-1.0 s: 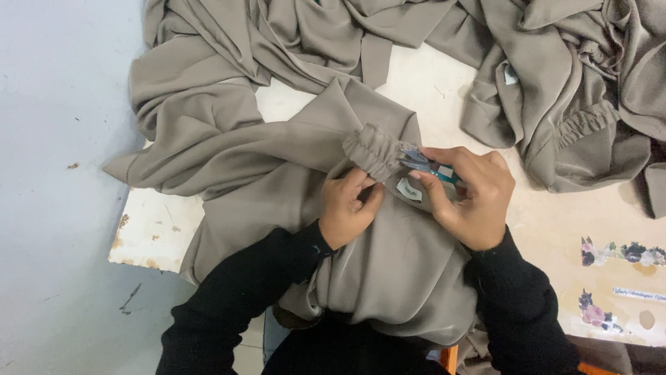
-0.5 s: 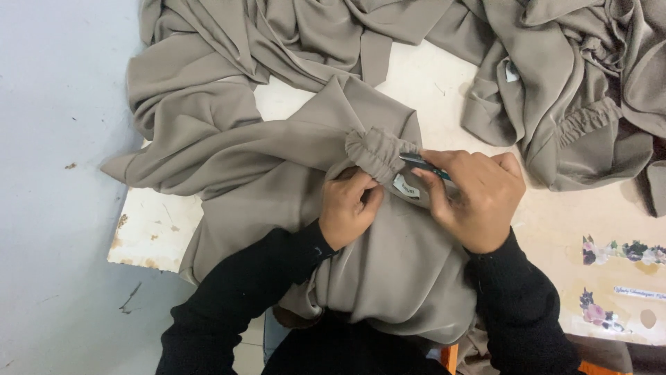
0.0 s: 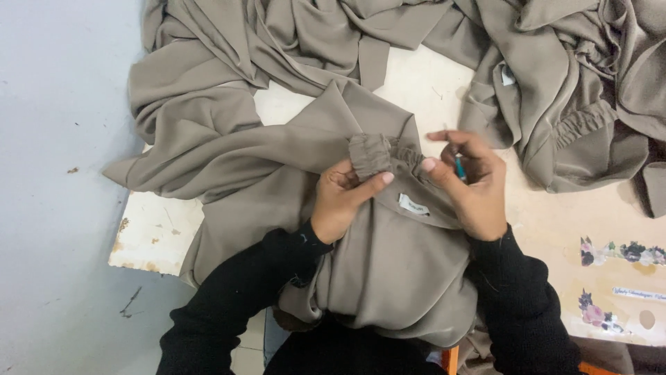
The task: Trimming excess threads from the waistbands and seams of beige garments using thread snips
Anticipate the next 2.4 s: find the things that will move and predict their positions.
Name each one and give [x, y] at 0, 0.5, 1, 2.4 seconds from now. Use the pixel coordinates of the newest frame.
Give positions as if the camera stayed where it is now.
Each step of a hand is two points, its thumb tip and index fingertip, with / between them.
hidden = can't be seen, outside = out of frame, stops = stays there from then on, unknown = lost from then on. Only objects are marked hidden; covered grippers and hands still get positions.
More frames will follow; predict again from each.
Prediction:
teal-handled thread snips: [459, 166] [472, 165] [561, 139] [428, 187]
left hand: [393, 176]/[385, 159] [411, 199]/[405, 174] [386, 181]/[373, 145] [393, 196]/[371, 148]
right hand: [421, 158]/[432, 137] [452, 144]/[443, 153] [525, 111]/[553, 101] [415, 186]/[425, 177]

